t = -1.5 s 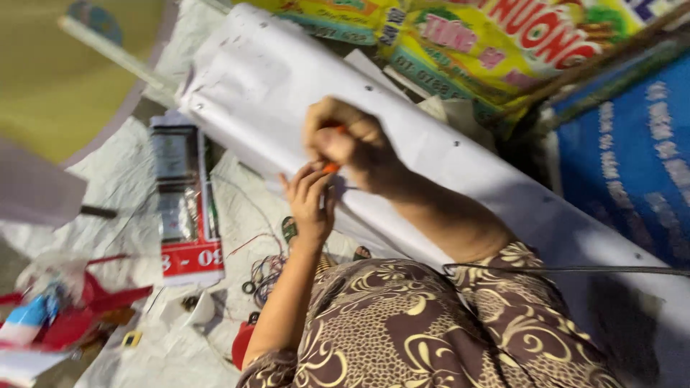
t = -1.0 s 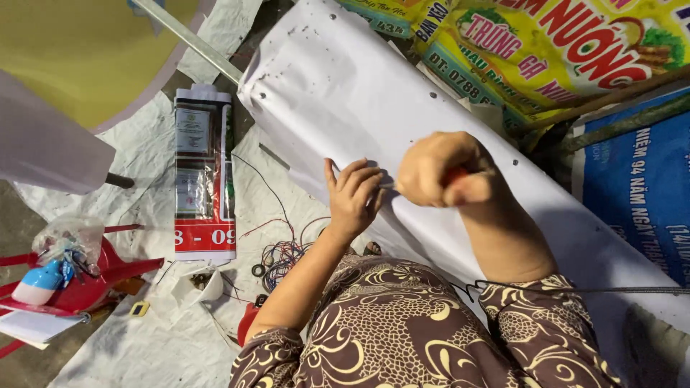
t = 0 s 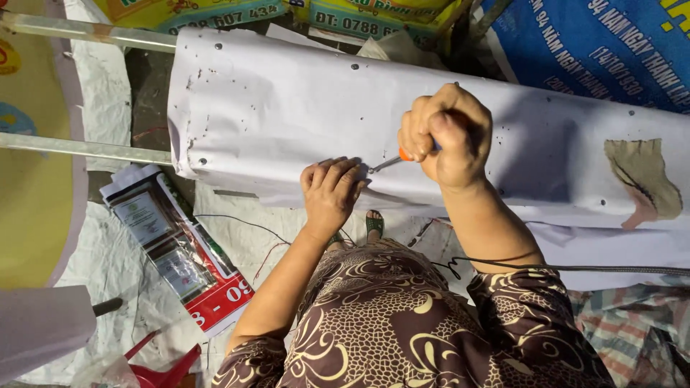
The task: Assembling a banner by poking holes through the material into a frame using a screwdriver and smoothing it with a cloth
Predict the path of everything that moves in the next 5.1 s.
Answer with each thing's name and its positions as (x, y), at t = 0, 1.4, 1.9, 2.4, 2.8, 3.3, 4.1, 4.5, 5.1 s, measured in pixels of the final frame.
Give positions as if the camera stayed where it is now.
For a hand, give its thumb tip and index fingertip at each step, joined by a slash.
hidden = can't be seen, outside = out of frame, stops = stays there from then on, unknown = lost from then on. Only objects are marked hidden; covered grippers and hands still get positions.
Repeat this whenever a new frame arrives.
orange and blue screwdriver: (410, 153) (429, 204) (430, 220) (391, 206) (373, 215) (490, 327) (588, 324) (603, 293) outside
grey-green cloth rag: (643, 180) (643, 180) (643, 180) (643, 180) (643, 180) (605, 147) (638, 130) outside outside
left hand: (368, 176)/(363, 164) (359, 184)/(346, 184) (341, 185)/(325, 186) (337, 188)/(335, 189) (350, 182)/(351, 181) (466, 240)/(477, 240) (583, 243)/(574, 235) (536, 226)/(547, 214) (575, 196)/(583, 196)
right hand: (438, 112)/(429, 131) (406, 206)/(403, 207) (417, 231)/(418, 220) (439, 249)/(458, 188) (506, 233)/(527, 191) (563, 190)/(592, 161) (600, 158)/(587, 166) (636, 283)/outside outside

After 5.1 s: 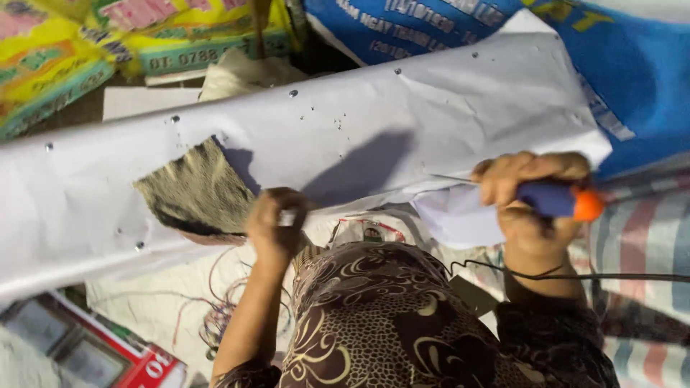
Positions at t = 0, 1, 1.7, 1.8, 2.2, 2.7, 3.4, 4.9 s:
orange and blue screwdriver: (515, 191) (530, 162) (492, 153) (486, 160) (473, 153) (438, 143) (444, 146) (432, 200)
left hand: (310, 202)/(305, 204) (413, 173)/(402, 168) (414, 170)/(400, 167) (413, 171)/(400, 166) (412, 171)/(403, 172) (409, 172)/(402, 173) (388, 186)/(376, 168) (387, 185)/(377, 166)
right hand: (495, 217)/(529, 183) (686, 155)/(595, 132) (606, 137)/(530, 133) (588, 144)/(522, 145) (562, 136)/(484, 136) (493, 100)/(446, 107) (477, 113)/(465, 112) (419, 234)/(419, 210)

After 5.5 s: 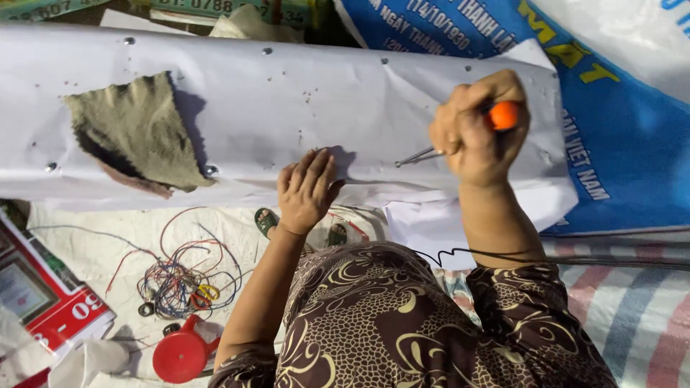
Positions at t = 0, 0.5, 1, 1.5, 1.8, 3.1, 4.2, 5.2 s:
orange and blue screwdriver: (450, 144) (498, 155) (533, 136) outside outside (664, 168) (666, 194) (651, 191)
left hand: (343, 178)/(336, 158) (348, 178)/(336, 156) (341, 174)/(329, 158) (342, 176)/(327, 159) (339, 174)/(324, 160) (352, 180)/(342, 158) (509, 208)/(520, 195) (505, 206)/(517, 195)
right hand: (458, 103)/(472, 114) (517, 118)/(524, 126) (536, 112)/(538, 115) outside outside outside outside (642, 214)/(653, 194)

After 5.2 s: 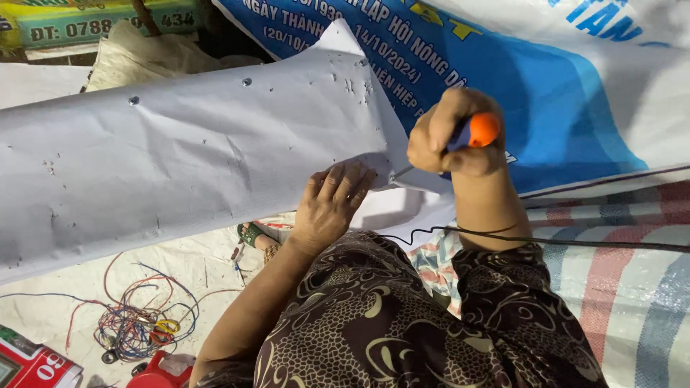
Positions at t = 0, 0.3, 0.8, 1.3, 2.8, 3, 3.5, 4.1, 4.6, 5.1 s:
orange and blue screwdriver: (442, 148) (460, 143) (473, 164) (469, 159) (442, 151) (434, 161) (453, 136) (436, 162) (431, 142) (442, 133)
left hand: (357, 189)/(367, 174) (355, 191)/(370, 166) (354, 188)/(369, 167) (356, 189)/(370, 165) (351, 182)/(358, 167) (351, 182)/(361, 167) (349, 184)/(363, 160) (353, 182)/(361, 167) (345, 226)/(348, 219) (247, 321)/(244, 328)
right hand: (444, 173)/(442, 151) (480, 105)/(492, 94) (521, 137)/(531, 132) (514, 127)/(528, 121) (501, 105)/(472, 108) (431, 193)/(431, 173) (481, 93)/(493, 85) (448, 194)/(440, 178) (502, 124)/(460, 89) (480, 91)/(484, 62)

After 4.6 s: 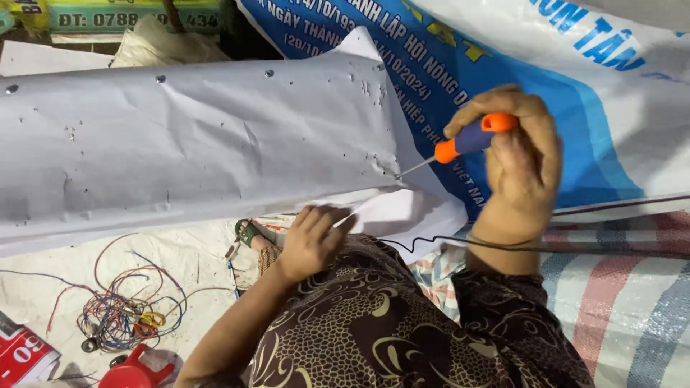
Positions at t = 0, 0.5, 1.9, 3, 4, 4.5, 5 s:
orange and blue screwdriver: (448, 150) (460, 143) (478, 127) (487, 141) (471, 142) (482, 130) (309, 282)
left hand: (351, 226)/(354, 220) (239, 311)/(235, 319) (249, 295)/(246, 299) (250, 297)/(247, 298) (250, 300)/(245, 304) (250, 301)/(246, 303) (237, 278)/(230, 280)
right hand: (521, 138)/(482, 102) (502, 106)/(510, 78) (499, 107)/(528, 88) (536, 153)/(525, 102) (494, 160)/(510, 116) (513, 152)/(517, 117) (537, 145)/(544, 124)

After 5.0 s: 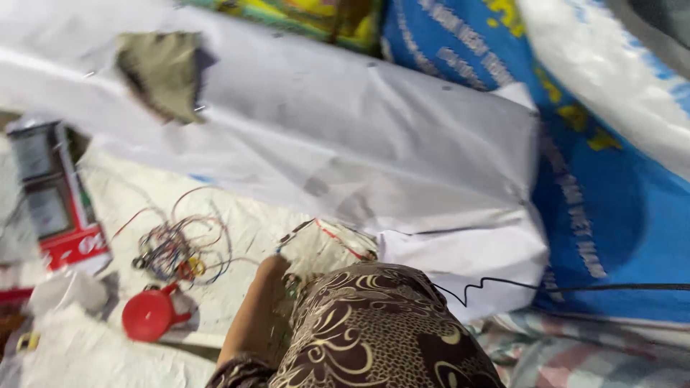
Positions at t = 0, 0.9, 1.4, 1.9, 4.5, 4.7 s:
orange and blue screwdriver: (383, 270) (158, 340) hidden hidden (138, 69) (136, 76)
grey-green cloth rag: (162, 73) (215, 54) (253, 61) (447, 137) (438, 185) (389, 172)
left hand: (294, 265)/(286, 265) (140, 327)/(148, 310) unknown
right hand: (642, 255)/(656, 235) (144, 126)/(155, 68) (211, 71)/(214, 50) (426, 152)/(432, 132) (424, 191)/(418, 162) (371, 193)/(359, 155)

